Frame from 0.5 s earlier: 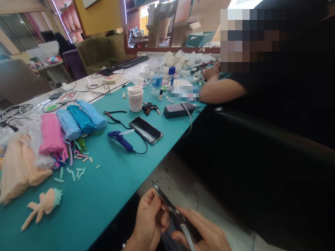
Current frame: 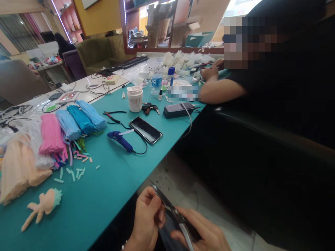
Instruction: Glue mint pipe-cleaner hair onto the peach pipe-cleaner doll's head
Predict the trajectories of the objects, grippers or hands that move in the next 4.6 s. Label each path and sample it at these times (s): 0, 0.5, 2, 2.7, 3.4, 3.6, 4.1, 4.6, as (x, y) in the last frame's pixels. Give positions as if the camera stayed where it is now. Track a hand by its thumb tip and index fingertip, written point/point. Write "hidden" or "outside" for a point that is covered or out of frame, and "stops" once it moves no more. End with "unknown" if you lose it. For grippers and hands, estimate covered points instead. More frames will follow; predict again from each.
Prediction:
right hand: (174, 233)/(171, 208) (176, 228)/(173, 208) (173, 234)/(171, 209) (177, 236)/(173, 208) (173, 237)/(169, 210) (173, 236)/(169, 209) (172, 232)/(170, 208) (175, 226)/(171, 208)

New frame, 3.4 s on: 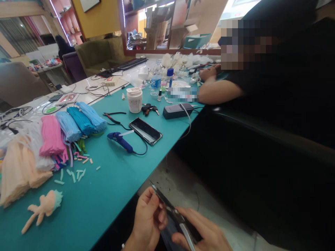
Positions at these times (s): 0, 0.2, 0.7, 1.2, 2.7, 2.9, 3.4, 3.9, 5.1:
metal scissors: (176, 214) (176, 214) (177, 213) (181, 210) (177, 212) (177, 212) (184, 211) (178, 214) (183, 214)
right hand: (173, 237)/(170, 210) (174, 236)/(170, 209) (172, 232)/(171, 208) (176, 227)/(171, 208) (173, 229)/(173, 208) (173, 226)/(171, 207) (179, 227)/(172, 205) (176, 238)/(172, 209) (180, 233)/(176, 207)

